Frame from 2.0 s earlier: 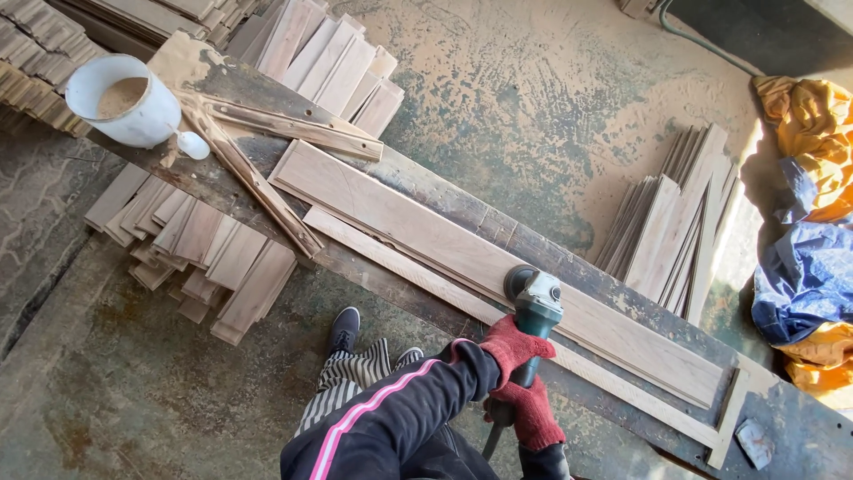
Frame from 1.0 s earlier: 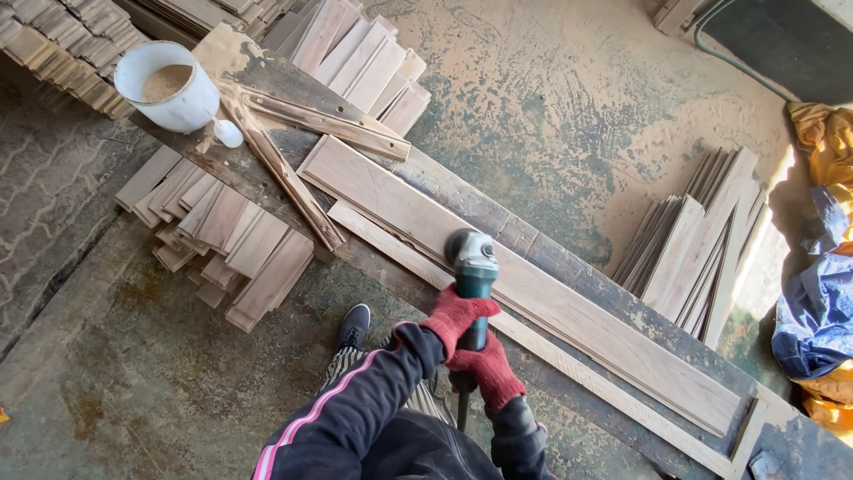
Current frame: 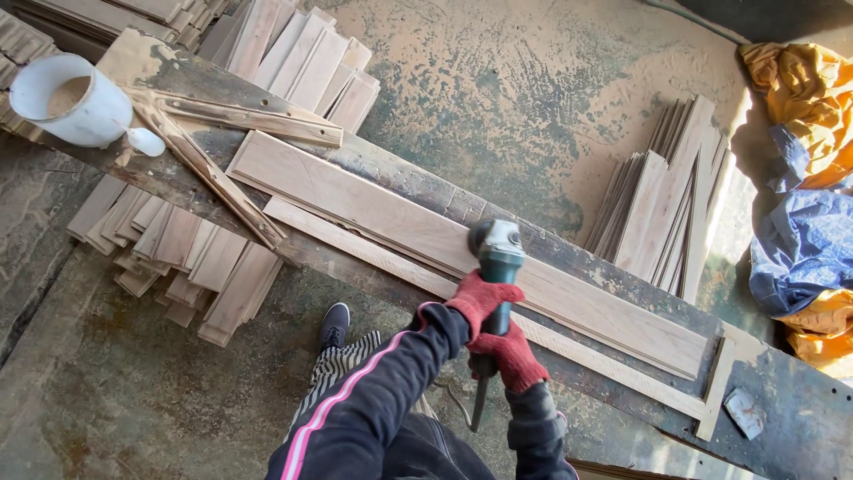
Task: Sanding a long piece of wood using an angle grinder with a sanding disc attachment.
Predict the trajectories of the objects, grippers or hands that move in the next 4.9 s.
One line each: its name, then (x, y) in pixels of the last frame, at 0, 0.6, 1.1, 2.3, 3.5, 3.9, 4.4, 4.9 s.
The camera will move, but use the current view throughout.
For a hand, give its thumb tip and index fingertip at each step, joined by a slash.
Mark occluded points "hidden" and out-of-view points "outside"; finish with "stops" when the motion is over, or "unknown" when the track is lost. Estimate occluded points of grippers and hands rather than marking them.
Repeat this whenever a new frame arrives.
teal and silver angle grinder: (497, 275) (560, 307) (506, 300) (496, 303) (323, 215) (341, 221) (335, 222) (330, 221)
left hand: (518, 297)/(502, 282) (582, 329)/(562, 313) (524, 325)/(510, 311) (509, 327)/(498, 314) (335, 228)/(336, 225) (349, 238)/(350, 234) (343, 239)/(344, 233) (336, 237)/(338, 233)
right hand: (470, 338)/(478, 327) (531, 368)/(530, 354) (482, 371)/(485, 355) (469, 369)/(474, 360) (305, 284)/(321, 275) (318, 290)/(333, 281) (311, 293)/(327, 282) (314, 294)/(325, 283)

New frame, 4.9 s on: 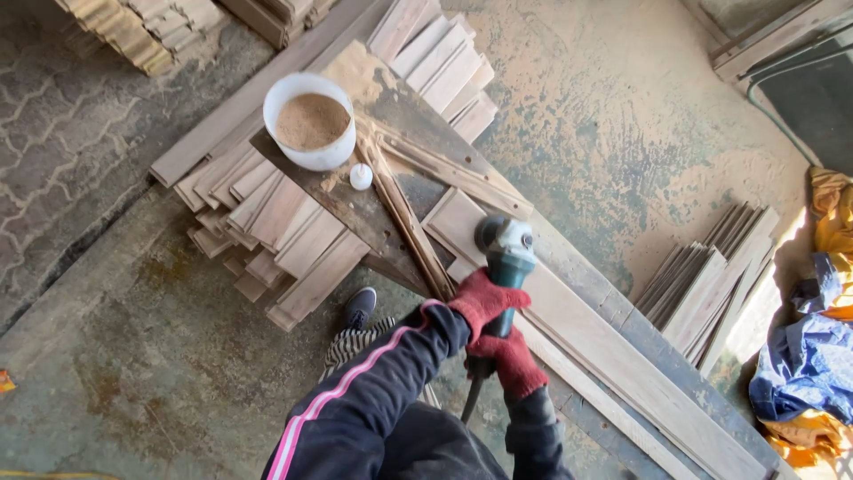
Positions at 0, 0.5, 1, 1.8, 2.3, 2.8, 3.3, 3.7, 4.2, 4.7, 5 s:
teal and silver angle grinder: (505, 276) (506, 270) (512, 290) (505, 309) (514, 299) (499, 280) (520, 299) (508, 284) (521, 303) (460, 239) (531, 302)
left hand: (523, 302)/(508, 288) (529, 298)/(508, 278) (533, 315)/(512, 294) (518, 338)/(503, 317) (526, 327)/(513, 312) (517, 304)/(507, 294) (534, 330)/(522, 308) (527, 316)/(510, 295) (532, 329)/(523, 313) (468, 262)/(453, 248) (537, 330)/(527, 306)
right hand: (476, 347)/(475, 332) (470, 353)/(474, 335) (474, 373)/(480, 353) (471, 386)/(473, 368) (475, 370)/(474, 358) (469, 351)/(470, 335) (463, 353)/(474, 349) (459, 338)/(472, 331) (466, 347)/(467, 344) (425, 297)/(440, 278) (474, 333)/(484, 334)

